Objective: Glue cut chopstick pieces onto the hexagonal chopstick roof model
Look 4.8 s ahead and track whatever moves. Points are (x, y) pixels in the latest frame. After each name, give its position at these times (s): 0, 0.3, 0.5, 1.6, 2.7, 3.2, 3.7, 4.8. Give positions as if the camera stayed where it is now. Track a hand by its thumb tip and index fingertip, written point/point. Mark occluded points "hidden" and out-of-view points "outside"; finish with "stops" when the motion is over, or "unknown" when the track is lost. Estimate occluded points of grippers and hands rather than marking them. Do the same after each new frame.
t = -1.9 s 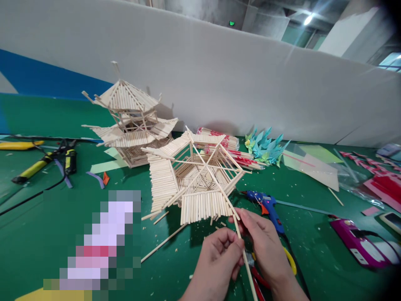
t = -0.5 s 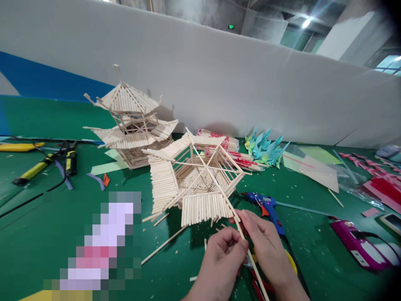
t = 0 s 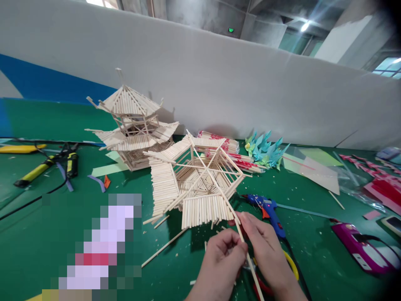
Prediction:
long wooden chopstick: (249, 262) (247, 260) (243, 260) (237, 261) (244, 259) (221, 260) (181, 254) (174, 267)
left hand: (251, 241)/(242, 254) (248, 240)/(242, 255) (246, 240)/(240, 252) (240, 236)/(236, 251) (245, 235)/(244, 245) (225, 241)/(228, 251) (181, 257)/(190, 249) (196, 250)/(196, 243)
right hand: (242, 218)/(242, 238) (240, 217)/(235, 233) (241, 216)/(230, 216) (247, 214)/(247, 229) (242, 216)/(238, 225) (267, 212)/(265, 226) (313, 230)/(318, 222) unknown

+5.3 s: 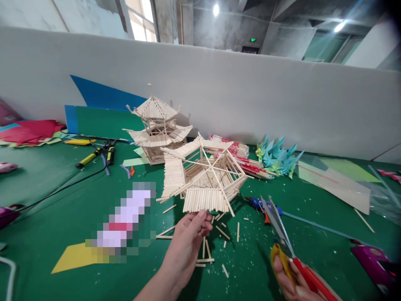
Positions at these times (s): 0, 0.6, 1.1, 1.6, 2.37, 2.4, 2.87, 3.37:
hexagonal chopstick roof model: (204, 176) (204, 176) (204, 176) (202, 177) (202, 182) (202, 182) (200, 187) (203, 189)
scissors with red and yellow handles: hidden (255, 252) (258, 240) (262, 187) (266, 196) (267, 198) (264, 221) (294, 213)
left hand: (206, 211)/(209, 216) (219, 237)/(226, 240) (178, 198)/(181, 188) (144, 180)/(159, 178) (157, 172)/(175, 171) (157, 172)/(175, 171) (157, 166)/(173, 166) (160, 165)/(174, 164)

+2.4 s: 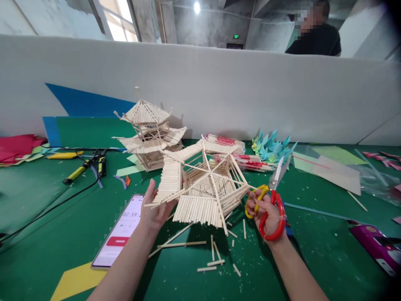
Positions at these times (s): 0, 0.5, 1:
scissors with red and yellow handles: (271, 193) (273, 217) (299, 204)
left hand: (155, 179)/(174, 176) (155, 173)/(171, 170) (158, 171)/(172, 169)
right hand: (257, 199)/(260, 195) (254, 224)/(256, 215) (286, 208)/(291, 201)

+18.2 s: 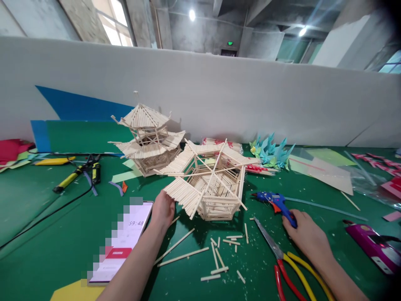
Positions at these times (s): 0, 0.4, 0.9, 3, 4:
hexagonal chopstick roof model: (209, 183) (210, 184) (210, 185) (209, 199) (208, 198)
blue hot glue gun: (276, 203) (285, 199) stops
right hand: (287, 215)/(288, 215) (260, 208)/(257, 198) (243, 208)/(239, 195) (247, 189)/(243, 188) (245, 278)/(238, 265)

